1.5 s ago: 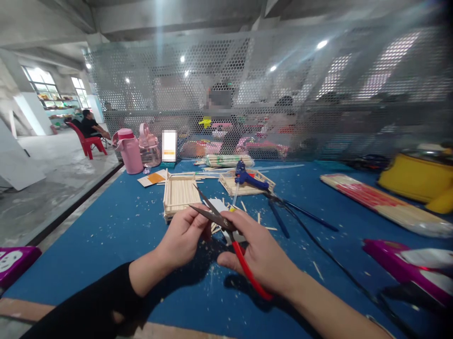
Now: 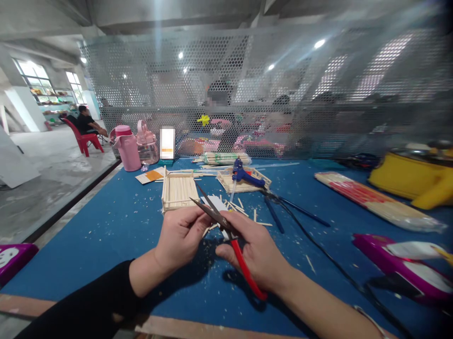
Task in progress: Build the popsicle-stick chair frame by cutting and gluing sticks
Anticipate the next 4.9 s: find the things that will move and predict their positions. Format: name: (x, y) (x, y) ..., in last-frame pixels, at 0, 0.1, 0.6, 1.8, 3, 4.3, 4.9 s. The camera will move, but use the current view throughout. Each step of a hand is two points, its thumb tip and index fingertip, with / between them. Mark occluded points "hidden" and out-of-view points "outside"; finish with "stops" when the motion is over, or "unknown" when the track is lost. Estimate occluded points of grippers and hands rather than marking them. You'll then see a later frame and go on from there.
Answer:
left hand: (211, 214)/(221, 218) (210, 213)/(220, 218) (208, 206)/(211, 216) (212, 214)/(216, 225) (216, 215)/(215, 229) (213, 210)/(216, 222) (216, 210)/(216, 223)
right hand: (216, 252)/(210, 218) (216, 249)/(211, 217) (215, 246)/(218, 211) (217, 262)/(215, 217) (216, 274)/(212, 213) (211, 255)/(214, 214) (212, 257)/(213, 215)

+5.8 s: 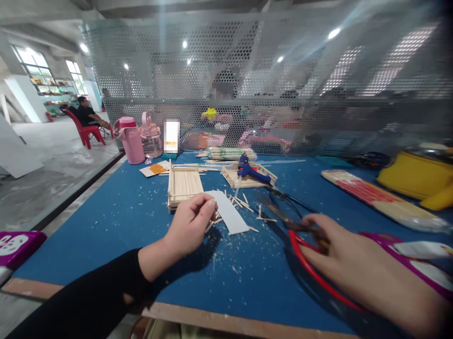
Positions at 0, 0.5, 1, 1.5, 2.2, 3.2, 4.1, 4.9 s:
scissors with red and yellow handles: (297, 229) (304, 236) stops
white and orange sandpaper sheet: (228, 212) (225, 206) (241, 182) (245, 182) (261, 201) (272, 192) (255, 185) (219, 184)
short wooden stick piece: (214, 199) (212, 198) (226, 199) hidden hidden (231, 196) (228, 201) hidden
left hand: (215, 200)/(215, 214) (214, 198)/(214, 206) (225, 200)/(226, 213) (228, 196)/(226, 206) (232, 200)/(234, 211) (229, 194)/(232, 211) (225, 202)/(223, 210) (222, 199)/(223, 213)
right hand: (287, 230)/(293, 226) (227, 212)/(243, 218) (238, 189)/(227, 188) (233, 194)/(212, 190) (239, 199)/(214, 196) (239, 199)/(215, 204) (230, 199)/(218, 218) (234, 207)/(219, 189)

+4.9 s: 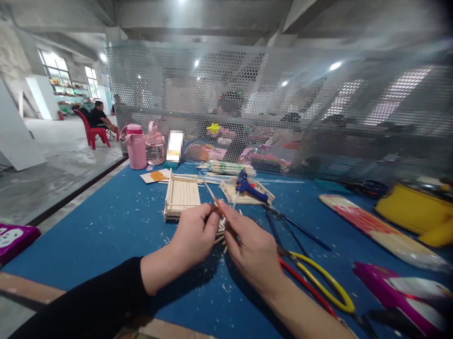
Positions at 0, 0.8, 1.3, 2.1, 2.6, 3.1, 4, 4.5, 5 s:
white and orange sandpaper sheet: (214, 198) (218, 202) (232, 189) (233, 191) (232, 205) (232, 193) (243, 189) (206, 194) (212, 195)
short wooden stick piece: hidden hidden (223, 214) (224, 217) (218, 211) (222, 215) (216, 209) (212, 209) (219, 215)
left hand: (217, 212)/(217, 226) (219, 214)/(220, 229) (222, 213)/(224, 224) (220, 213)/(217, 230) (218, 211)/(213, 230) (222, 217)/(220, 223) (216, 208)/(214, 216) (217, 211)/(213, 221) (219, 212)/(215, 223)
right hand: (228, 222)/(215, 203) (231, 227)/(220, 201) (232, 208)/(227, 209) (232, 213)/(231, 216) (230, 214)/(227, 215) (230, 213)/(227, 211) (243, 210)/(237, 205) (227, 226)/(213, 206) (226, 221)/(218, 200)

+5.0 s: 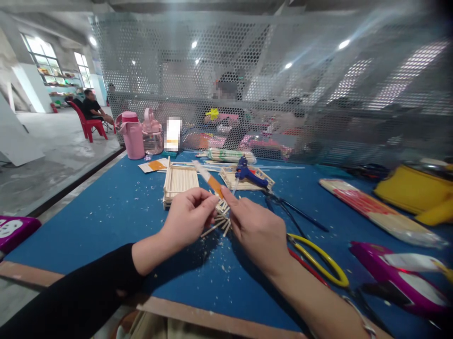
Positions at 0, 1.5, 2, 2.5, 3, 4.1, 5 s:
white and orange sandpaper sheet: (211, 181) (235, 172) (233, 168) (225, 174) (242, 165) (239, 184) (237, 184)
short wooden stick piece: (218, 200) (217, 197) (221, 202) (221, 202) (214, 191) (216, 198) (220, 201)
left hand: (219, 197)/(214, 208) (224, 193)/(218, 205) (221, 199)/(217, 212) (220, 199)/(216, 214) (214, 192)/(214, 198) (215, 195)/(212, 211) (218, 197)/(209, 213)
right hand: (226, 206)/(217, 186) (239, 195)/(231, 187) (231, 199)/(230, 206) (231, 202)/(232, 214) (236, 191)/(235, 199) (220, 205)/(220, 221) (221, 210)/(229, 228)

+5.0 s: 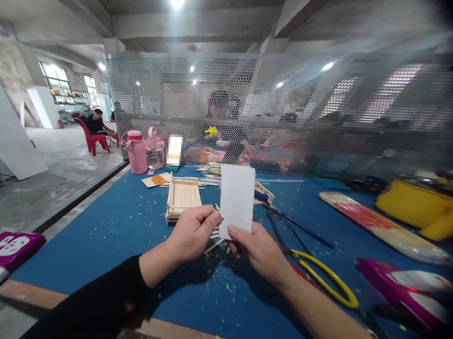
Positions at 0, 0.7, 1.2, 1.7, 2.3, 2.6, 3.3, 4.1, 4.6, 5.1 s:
white and orange sandpaper sheet: (237, 201) (232, 210) (254, 193) (232, 197) (237, 196) (247, 195) (253, 196) (225, 195) (240, 199) (249, 197)
short wooden stick piece: (222, 217) (217, 211) (214, 207) (223, 212) (221, 213) (226, 220) (225, 222) (229, 219) (225, 222) (224, 218)
left hand: (220, 213)/(212, 229) (217, 210)/(208, 227) (212, 205)/(215, 217) (224, 213)/(224, 222) (219, 212)/(222, 222) (223, 223)/(228, 228) (225, 226)/(231, 230) (228, 221)/(226, 229) (224, 226)/(230, 225) (230, 218)/(223, 223)
right hand: (223, 226)/(231, 245) (226, 235)/(232, 248) (236, 218)/(231, 202) (232, 225)/(227, 196) (240, 206)/(227, 199) (226, 214)/(232, 208) (227, 215)/(234, 209) (235, 216)/(223, 196) (224, 218)/(225, 215) (227, 219)/(228, 212)

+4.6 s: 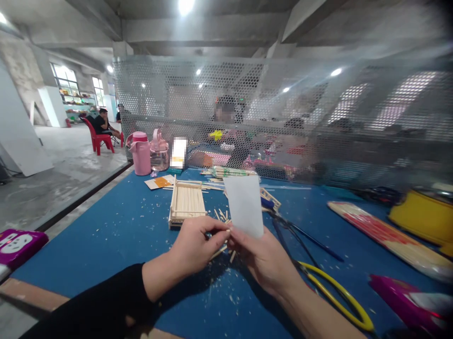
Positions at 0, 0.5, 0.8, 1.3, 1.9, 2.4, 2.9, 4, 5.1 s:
white and orange sandpaper sheet: (245, 205) (254, 203) (254, 203) (256, 201) (222, 211) (226, 212) (230, 209) (236, 211) (235, 213)
short wooden stick piece: (229, 229) (228, 225) (224, 229) (226, 231) (226, 227) (226, 224) hidden (211, 207) (218, 215)
left hand: (228, 232)/(234, 232) (234, 225)/(227, 229) (225, 232)/(227, 229) (230, 236)/(233, 228) (229, 221)/(223, 235) (224, 222)/(221, 240) (221, 224)/(215, 237) (211, 206)/(212, 219) (216, 215)/(217, 221)
right hand: (228, 224)/(229, 221) (231, 226)/(233, 218) (226, 228)/(236, 218) (229, 228)/(236, 218) (237, 233)/(224, 206) (223, 236)/(216, 225) (230, 232)/(223, 222) (234, 229)/(229, 212) (233, 229)/(226, 216)

